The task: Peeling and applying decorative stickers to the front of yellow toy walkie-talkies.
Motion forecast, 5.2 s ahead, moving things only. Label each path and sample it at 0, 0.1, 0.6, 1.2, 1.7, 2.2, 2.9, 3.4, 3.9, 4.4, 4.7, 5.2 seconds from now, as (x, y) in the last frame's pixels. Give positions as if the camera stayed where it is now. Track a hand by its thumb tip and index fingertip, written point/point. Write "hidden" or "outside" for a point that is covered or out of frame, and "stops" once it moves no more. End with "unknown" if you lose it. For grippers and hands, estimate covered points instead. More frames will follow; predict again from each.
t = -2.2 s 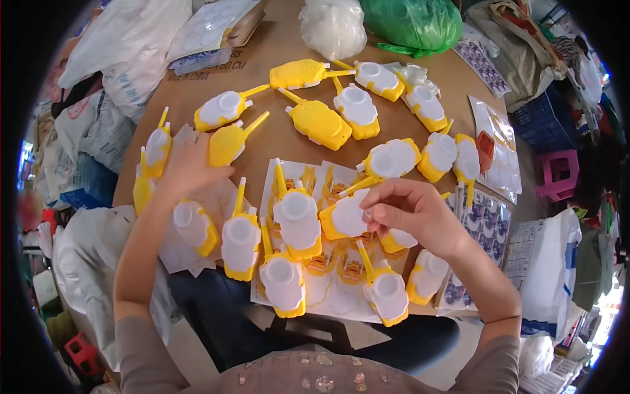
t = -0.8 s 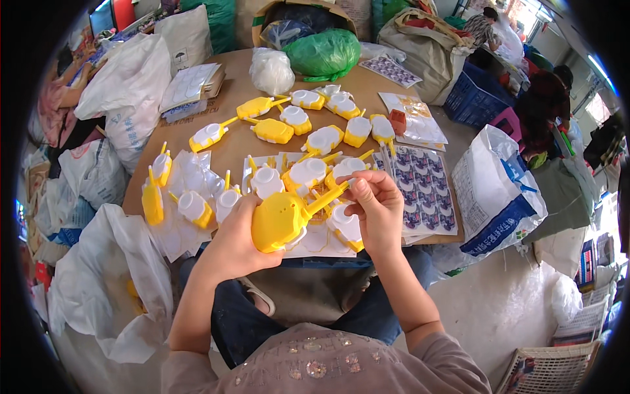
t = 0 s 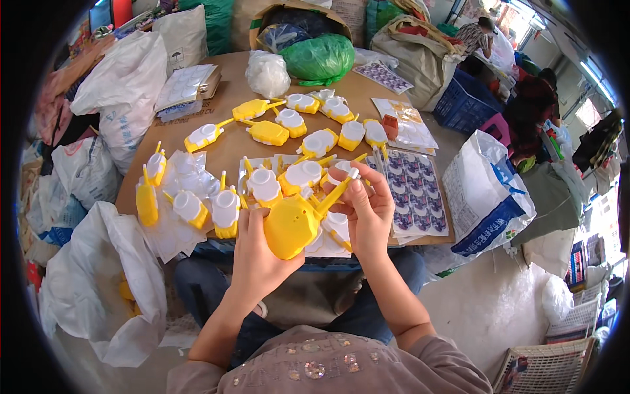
yellow toy walkie-talkie: (292, 226) (294, 228) (294, 237) (275, 176) (274, 153) stops
yellow toy walkie-talkie: (202, 137) (202, 137) (202, 137) (202, 137) (202, 137) (196, 144) (247, 240) (293, 290) (300, 299) (293, 325) (296, 340) (281, 376)
small white antenna cap: (353, 173) (352, 176) (345, 183) (320, 135) hidden hidden hidden hidden hidden hidden hidden hidden
small white antenna cap: hidden hidden hidden hidden hidden hidden (298, 166) (313, 230) (316, 252) (319, 263) (323, 284) (307, 270)
left hand: (297, 248)/(269, 212) (298, 253)/(272, 216) (308, 267)/(284, 233) (260, 197)/(221, 168) (230, 202)/(232, 152) (229, 126)/(224, 119) (265, 181)/(287, 188) (298, 249)/(306, 244) (312, 261)/(317, 256) (314, 268)/(325, 281) (316, 292)/(330, 302) (323, 353)/(321, 359)
right hand: (351, 184)/(351, 164) (345, 192)/(351, 163) (331, 199)/(346, 176) (311, 137)/(318, 130) (238, 189)/(228, 172) (291, 164)/(290, 157) (299, 171)/(300, 163) (315, 238)/(314, 224) (319, 256)/(315, 246) (340, 245)/(314, 228) (322, 286)/(317, 281) (336, 345)/(341, 340)

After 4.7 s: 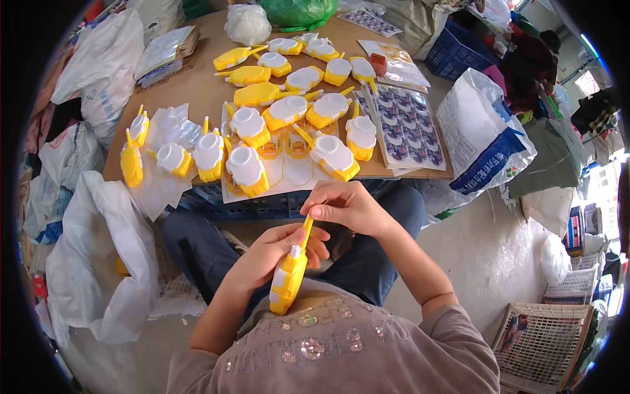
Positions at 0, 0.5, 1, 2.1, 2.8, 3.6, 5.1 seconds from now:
yellow toy walkie-talkie: (286, 281) (278, 332) (321, 245) (313, 148) (251, 176) (227, 165) (209, 175)
yellow toy walkie-talkie: (247, 169) (247, 169) (247, 169) (228, 139) (216, 114) stops
yellow toy walkie-talkie: (334, 158) (334, 158) (334, 158) (334, 158) (310, 135) (287, 145) (273, 153)
sheet of yellow stickers: (290, 150) (290, 150) (290, 150) (290, 150) (290, 150) (304, 146) (295, 133)
small white antenna cap: (311, 213) (292, 196) (269, 175) (288, 106) (250, 125) hidden hidden
left hand: (304, 222)/(321, 235) (318, 295)/(317, 303) (289, 194)/(295, 193) (226, 155)/(220, 134) (244, 177)/(242, 158) (217, 156)/(215, 143) (198, 166)/(191, 156)
right hand: (311, 215)/(305, 211) (332, 286)/(336, 279) (350, 232)/(338, 180) (309, 168)/(321, 135) (322, 157)/(314, 129) (301, 202)/(289, 180) (275, 177)/(277, 145)

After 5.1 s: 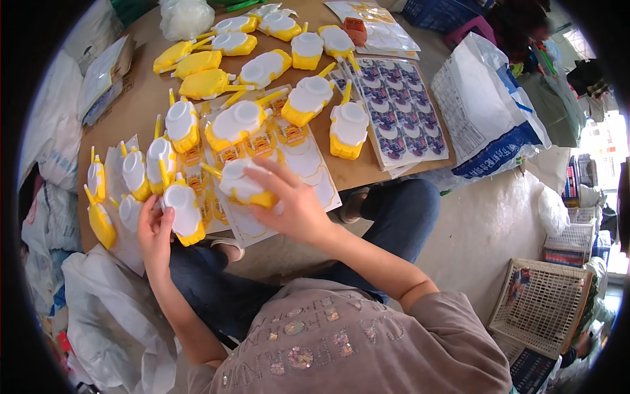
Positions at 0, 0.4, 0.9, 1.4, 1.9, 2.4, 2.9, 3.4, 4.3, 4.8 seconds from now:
yellow toy walkie-talkie: (183, 212) (210, 217) (193, 212) stops
yellow toy walkie-talkie: (246, 183) (270, 180) (245, 197) (225, 181) (217, 177) stops
yellow toy walkie-talkie: (348, 129) (348, 129) (349, 127) (330, 85) stops
yellow toy walkie-talkie: (307, 99) (307, 99) (307, 99) (307, 99) (307, 99) (293, 79) (289, 74) stops
sheet of yellow stickers: (274, 169) (274, 169) (274, 169) (274, 169) (274, 169) (274, 169) (274, 169) (288, 173) (292, 169) (299, 173)
left hand: (168, 209)/(158, 195) (195, 214)/(181, 197) (228, 204)/(214, 175) (242, 214)/(246, 183) (281, 180)/(279, 145) (303, 127)/(306, 107) (304, 124)/(306, 113) (300, 126)/(304, 118) (301, 119)/(306, 105) (298, 127)/(304, 120)
right hand: (255, 211)/(248, 175) (278, 208)/(274, 169) (325, 156)/(332, 122) (295, 144)/(294, 112) (315, 176)/(310, 147) (321, 128)/(320, 114) (319, 122)/(321, 117) (321, 124)/(321, 118) (315, 118)/(314, 114) (320, 125)/(318, 117)

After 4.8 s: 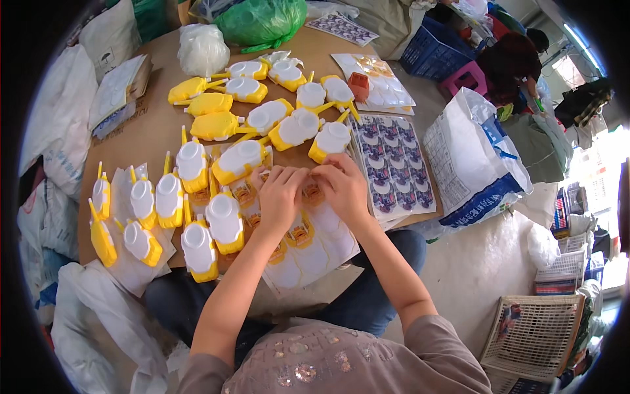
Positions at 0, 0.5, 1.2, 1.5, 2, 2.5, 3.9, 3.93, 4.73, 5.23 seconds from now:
yellow decorative sticker: (313, 192) (313, 192) (313, 192) (313, 192) (313, 192) (313, 192) (311, 192) (312, 192) (304, 192) (292, 180)
left hand: (299, 180)/(305, 173) (301, 179)/(306, 170) (301, 180)/(306, 168) (303, 176)/(306, 164) (300, 177)/(303, 167) (299, 177)/(300, 164) (318, 219)/(287, 172) (318, 219)/(288, 172) (314, 218)/(283, 168) (301, 226)/(264, 186)
right hand: (319, 179)/(318, 172) (321, 177)/(321, 164) (320, 182)/(318, 176) (324, 178)/(327, 164) (319, 179)/(319, 172) (321, 181)/(313, 168) (318, 187)/(315, 177) (318, 188)/(315, 178) (311, 190)/(305, 181) (313, 181)/(315, 170)

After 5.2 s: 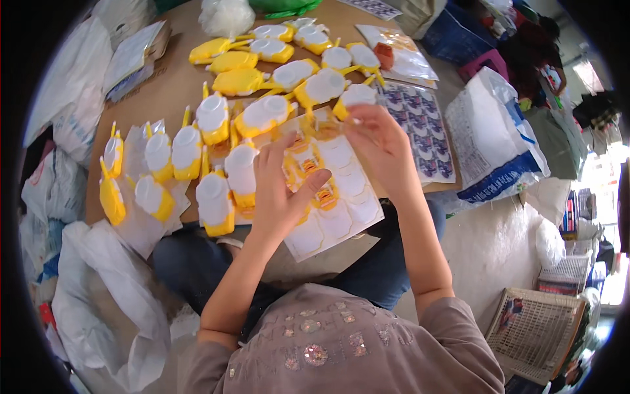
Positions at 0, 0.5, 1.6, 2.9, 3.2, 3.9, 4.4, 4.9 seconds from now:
yellow toy walkie-talkie: (242, 174) (255, 174) (293, 192) (299, 195) (299, 196) (299, 196) (300, 197) (291, 190)
yellow decorative sticker: (325, 128) (324, 166) (330, 144) (305, 205) (305, 205) (304, 205) (305, 206) (297, 198)
left hand: (329, 177)/(293, 136) (252, 209)/(233, 144) (306, 223)/(243, 172) (308, 230)/(250, 176) (306, 229)/(250, 176) (308, 230)/(268, 186) (306, 230)/(278, 194) (303, 221)/(272, 184)
right hand: (346, 131)/(348, 120) (339, 174)/(343, 158) (325, 171)/(335, 144) (305, 192)/(312, 190) (305, 192)/(311, 189) (304, 191)/(311, 191) (304, 192)/(310, 191) (319, 190)/(329, 157)

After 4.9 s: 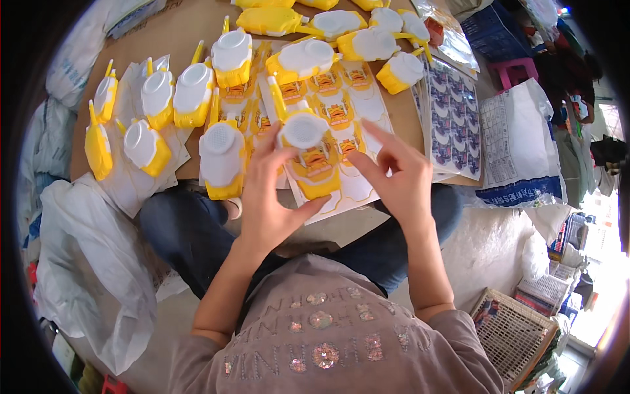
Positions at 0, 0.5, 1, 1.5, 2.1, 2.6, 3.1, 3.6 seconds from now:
yellow toy walkie-talkie: (309, 154) (335, 160) (276, 168) (256, 162) (63, 298) (100, 278) hidden hidden
yellow decorative sticker: (314, 164) (335, 177) (279, 190) (265, 183) (70, 298) (105, 282) hidden hidden
left hand: (322, 194)/(296, 148) (334, 190)/(312, 125) (260, 153)/(254, 137) (219, 149)/(221, 130) (48, 309)/(47, 308) (61, 276)/(55, 273) (335, 125)/(342, 94) (337, 125)/(340, 113)
right hand: (349, 163)/(366, 126) (353, 192)/(368, 125) (322, 163)/(319, 139) (304, 145)/(298, 129) (359, 113)/(348, 99) (392, 111)/(384, 98) (356, 131)/(358, 107) (355, 130)/(356, 119)

